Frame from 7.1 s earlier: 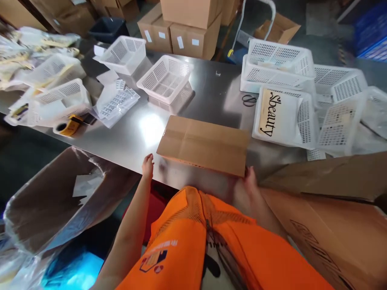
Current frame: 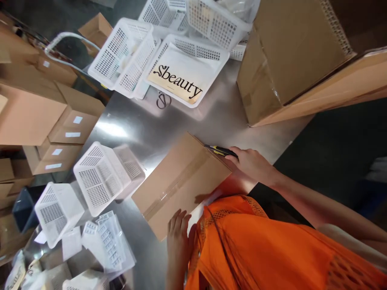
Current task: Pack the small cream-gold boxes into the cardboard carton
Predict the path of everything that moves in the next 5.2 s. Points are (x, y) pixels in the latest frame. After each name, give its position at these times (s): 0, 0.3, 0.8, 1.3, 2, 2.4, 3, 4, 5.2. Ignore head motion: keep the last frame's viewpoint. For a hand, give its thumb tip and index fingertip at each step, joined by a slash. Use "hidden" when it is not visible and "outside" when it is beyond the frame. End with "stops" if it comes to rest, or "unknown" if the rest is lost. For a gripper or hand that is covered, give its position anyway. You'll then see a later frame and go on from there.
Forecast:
small brown cardboard carton: (180, 184) (181, 185) (187, 174) (178, 186) (173, 188) (173, 188) (175, 188) (182, 175) (181, 191)
black and yellow utility knife: (224, 151) (233, 158) (153, 187) (133, 215) (120, 208) (136, 211) (145, 212) (240, 169) (231, 144)
left hand: (190, 222)/(191, 216) (185, 231)/(184, 226) (158, 233)/(153, 231) (163, 228)/(159, 225) (163, 229)/(159, 226) (163, 228)/(159, 225) (162, 230)/(159, 226) (166, 211)/(158, 203) (172, 256)/(172, 254)
right hand: (227, 156)/(229, 150) (235, 163)/(239, 159) (153, 192)/(150, 183) (126, 215)/(126, 211) (112, 212)/(116, 202) (132, 215)/(134, 206) (144, 218)/(148, 208) (242, 174)/(241, 167) (225, 150)/(236, 154)

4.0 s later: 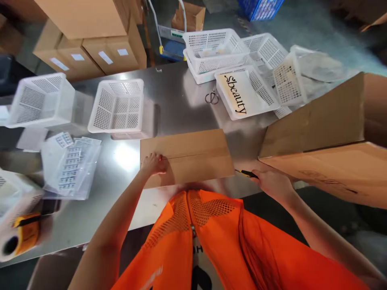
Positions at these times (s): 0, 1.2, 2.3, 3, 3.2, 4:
small brown cardboard carton: (186, 157) (188, 165) (192, 155) (192, 156) (190, 157) (189, 157)
black and yellow utility knife: (250, 174) (257, 154) (247, 163) stops
left hand: (165, 171)/(160, 160) (162, 200)/(165, 197) (166, 193)/(164, 190) (169, 199)/(173, 192) (165, 205)/(173, 191) (185, 208)/(183, 200)
right hand: (253, 176)/(252, 173) (252, 154)/(253, 163) (218, 113)/(218, 115) (214, 128)/(211, 116) (215, 152)/(206, 144) (237, 157)/(250, 157)

